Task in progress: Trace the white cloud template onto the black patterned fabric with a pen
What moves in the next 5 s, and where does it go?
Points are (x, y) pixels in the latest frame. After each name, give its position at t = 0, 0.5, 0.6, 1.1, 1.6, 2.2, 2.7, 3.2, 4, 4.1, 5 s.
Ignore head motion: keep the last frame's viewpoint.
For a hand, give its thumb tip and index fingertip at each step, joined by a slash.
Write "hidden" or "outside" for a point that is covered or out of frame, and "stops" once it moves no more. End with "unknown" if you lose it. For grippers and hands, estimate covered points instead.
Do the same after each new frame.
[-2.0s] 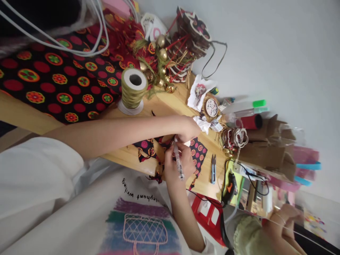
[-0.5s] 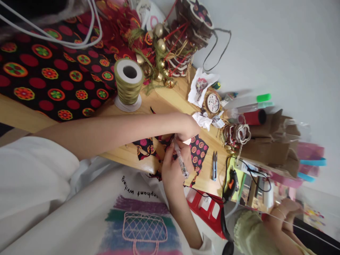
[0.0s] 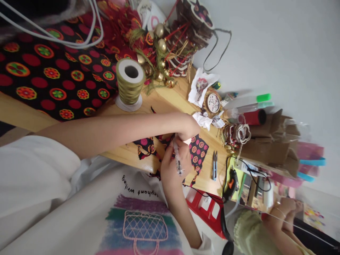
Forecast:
clear plastic pen: (177, 158) (179, 159) (178, 159) (179, 158) (179, 158) (179, 162) (178, 158) (180, 161) (181, 163) (182, 162) (170, 165)

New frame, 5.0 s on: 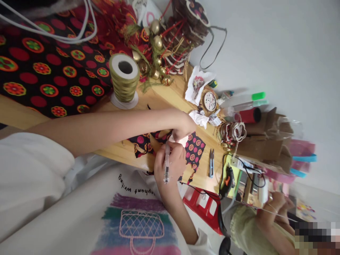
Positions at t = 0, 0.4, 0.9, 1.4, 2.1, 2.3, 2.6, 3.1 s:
clear plastic pen: (167, 163) (165, 158) (163, 161) (162, 162) (172, 154) (164, 152) (172, 150) (167, 163)
right hand: (167, 147)/(166, 146) (167, 146)/(167, 142) (166, 148)/(166, 144) (165, 149)/(164, 144) (169, 142)/(169, 142) (168, 143)/(168, 140) (169, 140)/(168, 136) (167, 147)/(168, 142)

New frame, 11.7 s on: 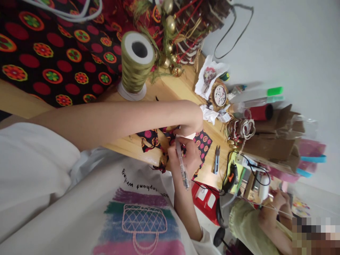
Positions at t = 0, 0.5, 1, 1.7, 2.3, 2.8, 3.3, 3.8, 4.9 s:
clear plastic pen: (182, 164) (183, 165) (185, 166) (178, 166) (177, 170) (176, 169) (176, 168) (188, 165) (186, 166)

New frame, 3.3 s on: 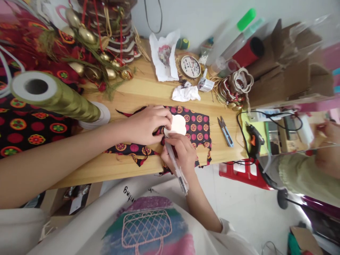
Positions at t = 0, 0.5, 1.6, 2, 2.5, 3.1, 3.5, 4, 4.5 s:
clear plastic pen: (176, 166) (187, 158) (185, 160) (185, 160) (187, 162) (190, 162) (189, 164) (187, 163) (191, 163)

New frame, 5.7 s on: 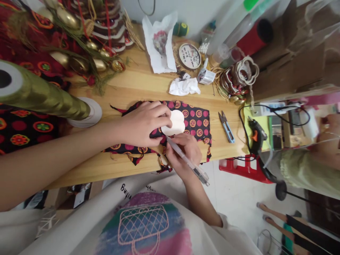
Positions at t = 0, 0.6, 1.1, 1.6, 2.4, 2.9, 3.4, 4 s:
clear plastic pen: (187, 160) (185, 158) (187, 160) (191, 160) (196, 161) (194, 161) (198, 159) (201, 162)
right hand: (168, 144)/(170, 143) (168, 143)/(168, 141) (169, 144)/(170, 142) (171, 144)/(174, 143) (175, 142)/(178, 143) (176, 143)/(178, 142) (177, 141)/(179, 141) (181, 143)/(183, 143)

